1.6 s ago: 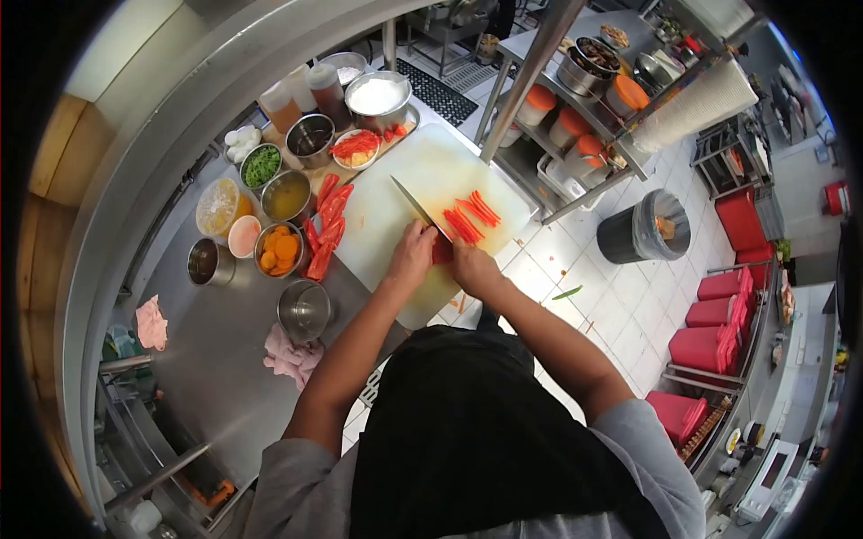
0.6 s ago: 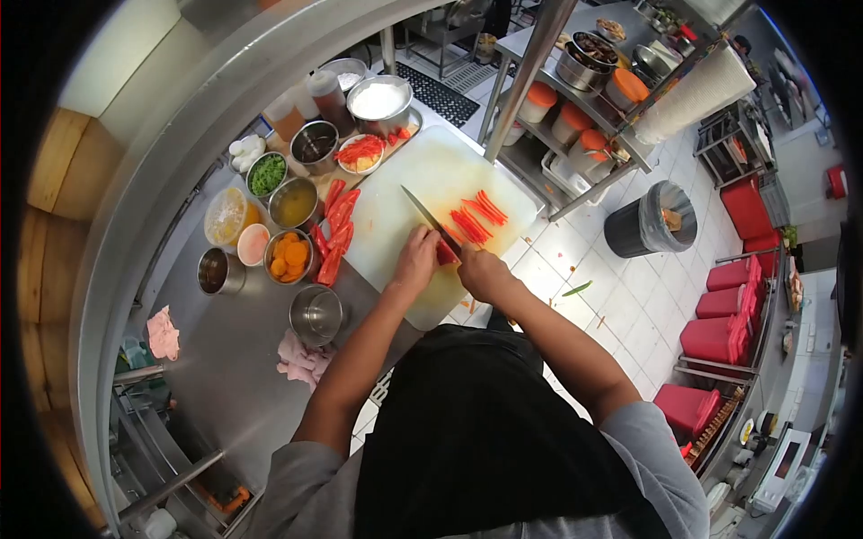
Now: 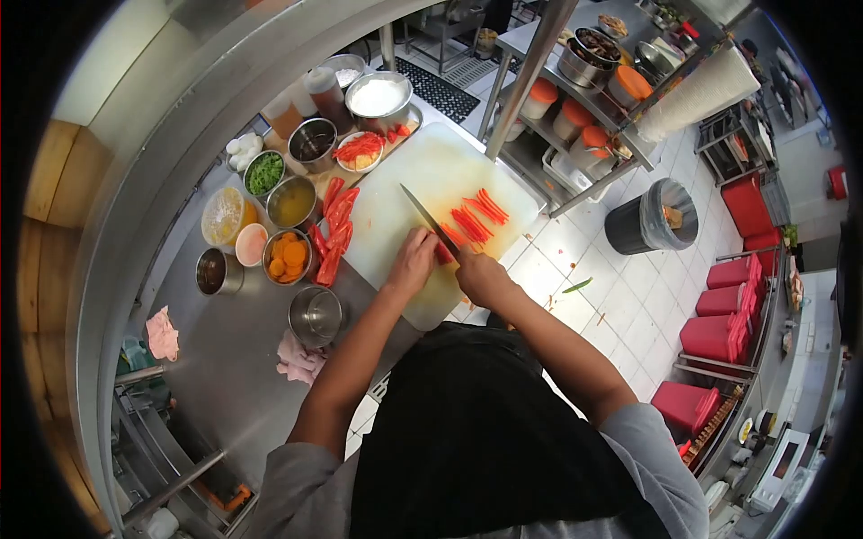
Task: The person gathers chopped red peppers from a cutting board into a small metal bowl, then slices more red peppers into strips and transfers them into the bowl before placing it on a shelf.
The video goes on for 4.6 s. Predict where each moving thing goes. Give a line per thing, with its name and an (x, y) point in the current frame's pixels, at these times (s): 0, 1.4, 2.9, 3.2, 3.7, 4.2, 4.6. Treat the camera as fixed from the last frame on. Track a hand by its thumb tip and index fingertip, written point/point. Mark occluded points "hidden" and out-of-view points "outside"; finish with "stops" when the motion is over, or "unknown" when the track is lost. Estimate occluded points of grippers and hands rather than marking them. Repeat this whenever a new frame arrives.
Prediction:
chef's knife with yellow handle: (441, 232) (437, 234) (447, 249) (459, 234) (451, 228) stops
red pepper piece: hidden hidden (318, 237) (416, 241) (446, 244) stops
left hand: (433, 244)/(434, 243) (433, 254)/(437, 246) (336, 256)/(328, 249) (410, 226)/(407, 220) (444, 250)/(443, 240) (438, 247)/(439, 240) (438, 244)/(438, 240)
right hand: (458, 264)/(464, 258) (459, 273)/(464, 264) (472, 276)/(477, 271) (483, 257)/(488, 253) (473, 258)/(480, 250) (466, 257)/(473, 247) (467, 262)/(475, 253)

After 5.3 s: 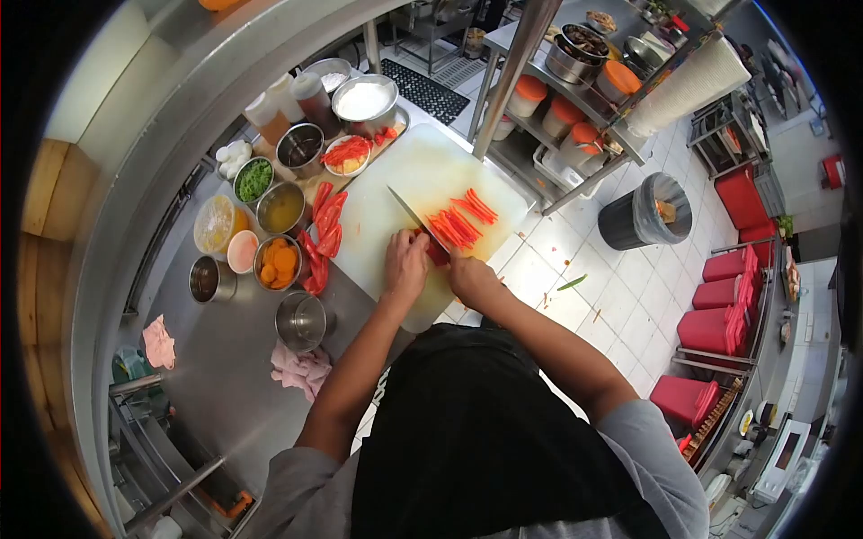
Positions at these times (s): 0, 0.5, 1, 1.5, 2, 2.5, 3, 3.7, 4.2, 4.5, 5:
chef's knife with yellow handle: (429, 232) (427, 233) (423, 228) (429, 228) (427, 236) (426, 233) (425, 224) (424, 234) (423, 229) (429, 236) (437, 265)
left hand: (422, 246)/(423, 243) (422, 245)/(423, 242) (420, 247)/(422, 242) (420, 249)/(421, 243) (420, 251)/(422, 244) (420, 251)/(422, 244) (419, 251)/(420, 244) (424, 260)/(427, 254) (453, 282)/(447, 250) (459, 272)/(457, 245) (445, 253)/(440, 231)
right hand: (448, 268)/(455, 258) (448, 264)/(455, 256) (442, 262)/(450, 253) (448, 261)/(455, 252) (447, 275)/(453, 266) (443, 272)/(453, 264) (438, 252)/(448, 246) (438, 268)/(448, 260) (455, 268)/(469, 254) (458, 278)/(473, 261) (463, 298)/(475, 284)

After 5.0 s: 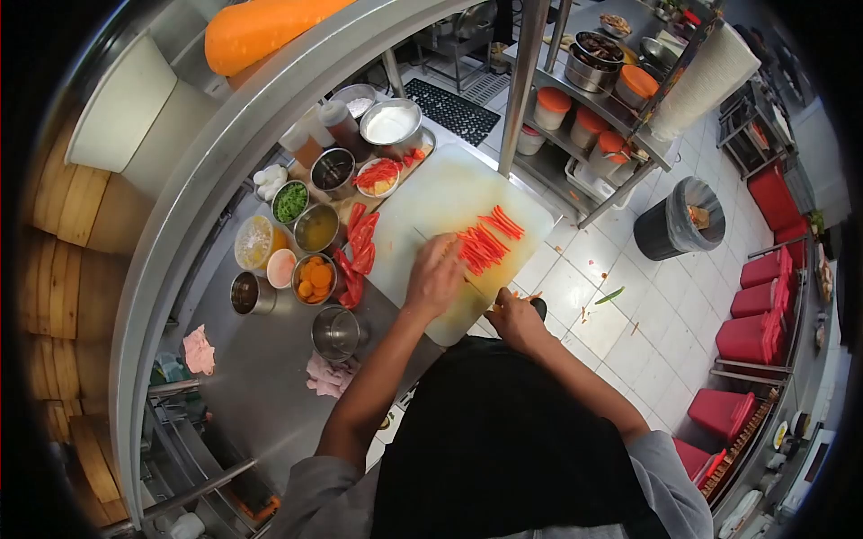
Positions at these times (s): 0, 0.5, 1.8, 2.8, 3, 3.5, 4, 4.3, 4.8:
chef's knife with yellow handle: (465, 280) (489, 260) (469, 259) (461, 256) (454, 249) (458, 256) (452, 249) (451, 248) (453, 255)
red pepper piece: hidden (363, 246) (461, 268) stops
left hand: (470, 269)/(466, 248) (372, 263)/(364, 252) (453, 260)/(454, 260) (448, 262)/(450, 263) (446, 263)/(448, 263) (447, 267)/(451, 264) (446, 267)/(453, 258) (446, 267)/(451, 262) (446, 268)/(449, 265)
right hand: (490, 313)/(502, 299) (514, 288)/(520, 280) (491, 289)/(498, 280) (478, 289)/(487, 282) (472, 281)/(479, 273) (473, 289)/(484, 283) (466, 280)/(475, 271) (465, 279)/(474, 271) (465, 287)/(476, 282)

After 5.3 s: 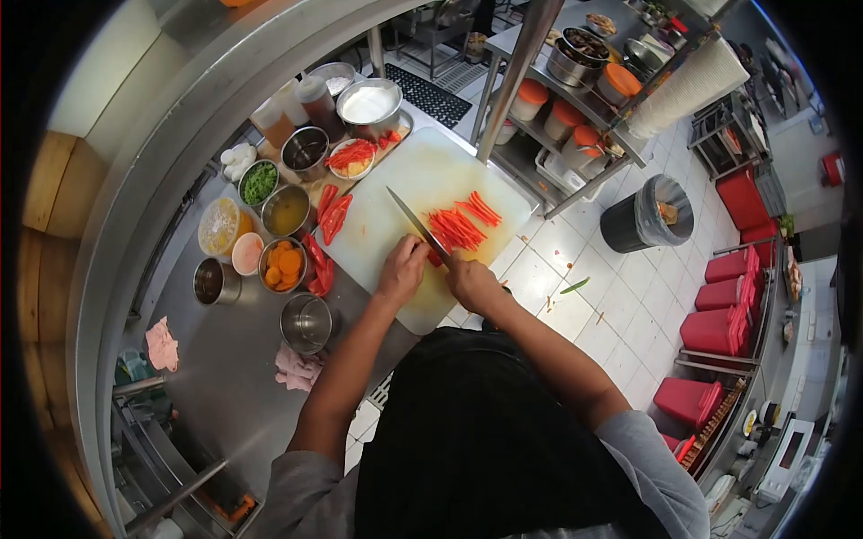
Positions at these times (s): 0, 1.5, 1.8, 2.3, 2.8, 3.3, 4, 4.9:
chef's knife with yellow handle: (431, 239) (428, 233) (428, 240) (425, 232) (431, 240) (508, 217) (484, 184) (486, 194)
bunch of red pepper strips: (461, 224) (461, 224) (461, 224) (461, 224) (461, 224) (461, 224) (461, 224) (365, 251)
left hand: (424, 254)/(426, 249) (421, 254)/(422, 249) (421, 257)/(424, 250) (420, 257)/(425, 248) (454, 274)/(452, 249) (411, 271)/(405, 259) (434, 244)/(427, 241) (369, 271)/(367, 259)
right hand: (450, 273)/(458, 259) (444, 264)/(451, 255) (445, 276)/(454, 265) (442, 259)/(450, 249) (458, 280)/(469, 261) (519, 252)/(531, 246) (503, 211)/(511, 200) (378, 262)/(376, 241)

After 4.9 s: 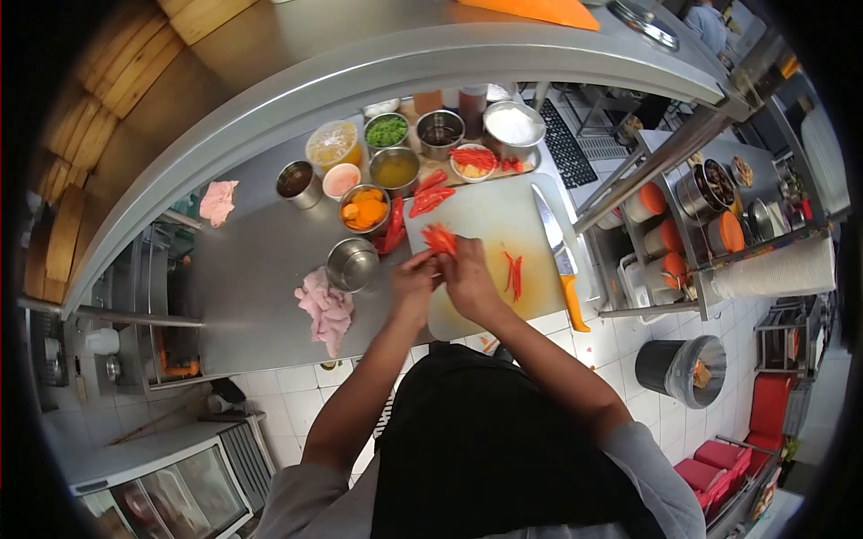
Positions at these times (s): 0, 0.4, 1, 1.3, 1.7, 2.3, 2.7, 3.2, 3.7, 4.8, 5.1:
chef's knife with yellow handle: (562, 259) (562, 259) (562, 259) (562, 259) (562, 259) (562, 259) (562, 259) (563, 256) (531, 333) (565, 309) (557, 304)
small metal bowl: (353, 264) (353, 264) (375, 272) (429, 276) (459, 272) (456, 270) (445, 279) (357, 272) stops
bunch of red pepper strips: (440, 241) (350, 269) (372, 273) (425, 279) (455, 275) (452, 273) (441, 280) (355, 274) stops
left hand: (431, 259)/(436, 249) (322, 274)/(327, 268) (348, 275)/(344, 285) (401, 274)/(392, 283) (435, 265)/(425, 272) (432, 261)/(420, 269) (423, 273)/(413, 280) (328, 273)/(325, 277) (412, 241)/(397, 234) (407, 244)/(403, 226) (462, 274)/(471, 257)
right hand: (444, 257)/(452, 240) (373, 253)/(375, 239) (503, 281)/(514, 278) (500, 278)/(508, 276) (494, 263)/(506, 263) (493, 290)/(503, 289) (469, 285)/(469, 277) (562, 294)/(577, 274) (559, 363)/(556, 350) (572, 344)/(575, 331) (570, 343)/(571, 333)

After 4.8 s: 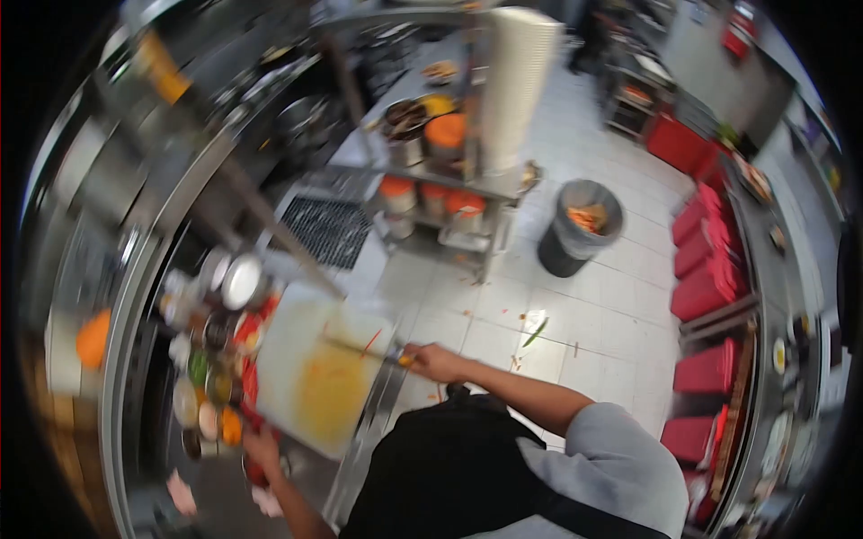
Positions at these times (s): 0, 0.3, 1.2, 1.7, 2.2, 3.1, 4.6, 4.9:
chef's knife with yellow handle: (378, 356) (373, 357) (385, 346) (423, 336) (430, 341) (426, 343) (375, 373) (374, 371)
red pepper piece: hidden (308, 396) (315, 388) (315, 388) (315, 388) (315, 388) (329, 372) (330, 371)
left hand: (266, 423)/(255, 415) (304, 408)/(296, 394) (327, 386)/(325, 375) (352, 359)/(348, 350) (361, 354)/(357, 346) (333, 331)/(328, 331) (330, 389)/(325, 380) (331, 389)/(326, 380)
right hand: (410, 368)/(404, 357) (407, 370)/(404, 361) (420, 360)/(419, 353) (456, 365)/(456, 347) (459, 368)/(460, 351) (458, 369)/(457, 353) (409, 387)/(410, 376) (407, 385)/(410, 375)

